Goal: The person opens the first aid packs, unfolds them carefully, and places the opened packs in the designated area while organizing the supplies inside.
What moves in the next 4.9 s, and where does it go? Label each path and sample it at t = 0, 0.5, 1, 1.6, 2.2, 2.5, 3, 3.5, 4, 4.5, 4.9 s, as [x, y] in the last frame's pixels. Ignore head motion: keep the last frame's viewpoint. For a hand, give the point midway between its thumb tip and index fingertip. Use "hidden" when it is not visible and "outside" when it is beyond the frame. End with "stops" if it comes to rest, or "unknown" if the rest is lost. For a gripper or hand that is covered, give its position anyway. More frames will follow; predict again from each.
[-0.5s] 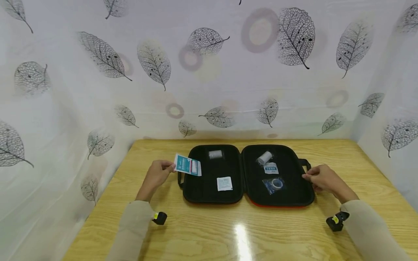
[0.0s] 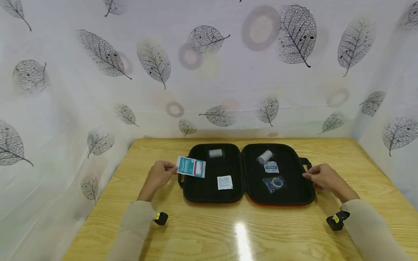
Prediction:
teal and white first aid packet: [191, 167] [197, 167] [199, 167] [204, 168] [213, 168] [216, 168] [219, 168] stops
left hand: [176, 168] [181, 169] [184, 169] [189, 170] [198, 171] [200, 171] [203, 172] [205, 169] [217, 175] [219, 181] [219, 182]

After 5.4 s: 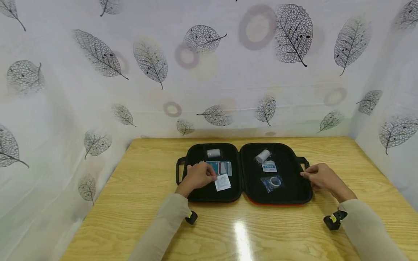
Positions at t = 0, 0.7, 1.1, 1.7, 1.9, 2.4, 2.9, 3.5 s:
small white square sachet: [222, 182] [203, 172] [194, 172] [194, 176] [195, 177] [199, 179] [202, 182] [206, 184]
left hand: [215, 179] [195, 171] [185, 172] [186, 175] [187, 175] [192, 179] [194, 183] [198, 186]

